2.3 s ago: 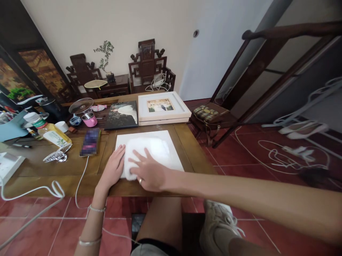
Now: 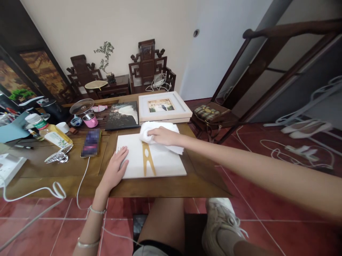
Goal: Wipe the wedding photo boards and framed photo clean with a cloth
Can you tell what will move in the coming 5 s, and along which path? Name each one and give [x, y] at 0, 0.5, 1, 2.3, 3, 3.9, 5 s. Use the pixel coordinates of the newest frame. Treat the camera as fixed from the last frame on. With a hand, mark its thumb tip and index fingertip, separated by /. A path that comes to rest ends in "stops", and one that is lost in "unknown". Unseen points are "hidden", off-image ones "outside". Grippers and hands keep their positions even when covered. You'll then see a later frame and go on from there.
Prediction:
white cloth: [160, 135] [176, 161] [166, 132] [181, 165] [159, 171] [154, 172] [150, 168]
right hand: [155, 138]/[148, 142] [180, 186]/[169, 188] [165, 144]/[157, 148] [181, 184]/[174, 192] [158, 199]/[148, 197] [146, 203]/[136, 195] [143, 191]/[140, 191]

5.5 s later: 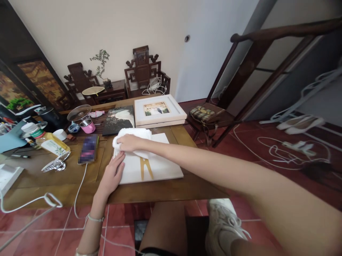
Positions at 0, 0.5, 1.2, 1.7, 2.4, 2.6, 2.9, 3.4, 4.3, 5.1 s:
white cloth: [154, 152] [160, 137] [168, 156] [165, 144] [165, 140] [162, 136] [172, 161] [166, 142] [151, 148] [149, 151]

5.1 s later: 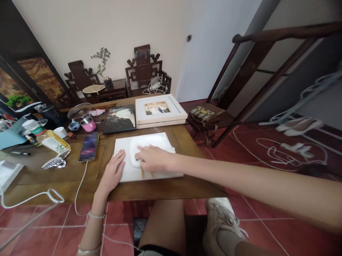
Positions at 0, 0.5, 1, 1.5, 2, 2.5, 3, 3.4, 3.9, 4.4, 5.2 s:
white cloth: [150, 149] [139, 165] [145, 141] [147, 135] [173, 159] [164, 134] [179, 165] [167, 141] [175, 159] [164, 138] [152, 142]
left hand: [125, 162]/[128, 153] [116, 159]/[120, 147] [124, 159]/[128, 154] [124, 160]/[128, 155] stops
right hand: [143, 162]/[139, 164] [133, 192]/[128, 191] [133, 151]/[131, 153] [130, 146]/[129, 144] [176, 177]/[170, 185] [161, 143]/[158, 148] [181, 184]/[173, 193] [167, 151]/[166, 156] [174, 176]/[168, 183] [158, 145]/[153, 149] [142, 154]/[138, 154]

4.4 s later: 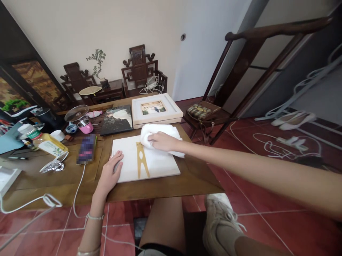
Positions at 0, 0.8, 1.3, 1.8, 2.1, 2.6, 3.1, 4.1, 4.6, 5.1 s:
white cloth: [160, 137] [148, 142] [149, 173] [140, 145] [142, 174] [132, 139] [158, 137] [161, 138] [172, 167] [157, 141]
left hand: [122, 163]/[125, 156] [123, 163]/[125, 156] [121, 163]/[126, 156] [116, 159]/[119, 149] [114, 159]/[118, 148] [123, 161]/[126, 155] stops
right hand: [154, 144]/[150, 148] [139, 154]/[135, 154] [139, 202]/[134, 200] [131, 165]/[127, 164] [136, 203]/[133, 205] [118, 149]/[119, 147] [149, 142]/[147, 146] [159, 148]/[158, 153] [178, 186]/[176, 198] [146, 149]/[142, 151]

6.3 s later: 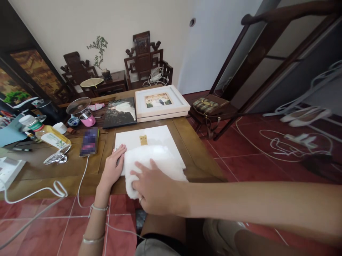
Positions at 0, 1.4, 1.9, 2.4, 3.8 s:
white cloth: [153, 166] [134, 133] [161, 129] [170, 149] [173, 142]
right hand: [141, 193]/[136, 191] [120, 143]/[121, 140] [153, 135]/[151, 140] [171, 163]/[170, 171] [175, 151]/[175, 157]

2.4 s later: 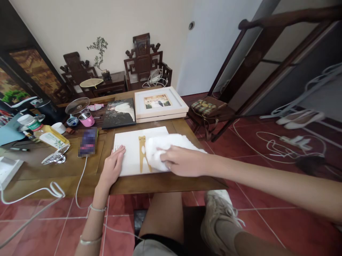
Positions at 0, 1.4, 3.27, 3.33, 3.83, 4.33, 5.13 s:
white cloth: [168, 149] [172, 143] [202, 167] [201, 168] [177, 152] [175, 164] [175, 164]
wedding photo board with white back and gold stand: [143, 151] hidden [149, 179] [143, 180] [101, 167] [112, 145] [97, 94]
right hand: [170, 164]/[168, 172] [174, 152]/[174, 158] [165, 131]/[159, 136] [165, 133]/[160, 137] [186, 170]/[170, 174] [169, 173]/[160, 162] [117, 115]/[101, 112]

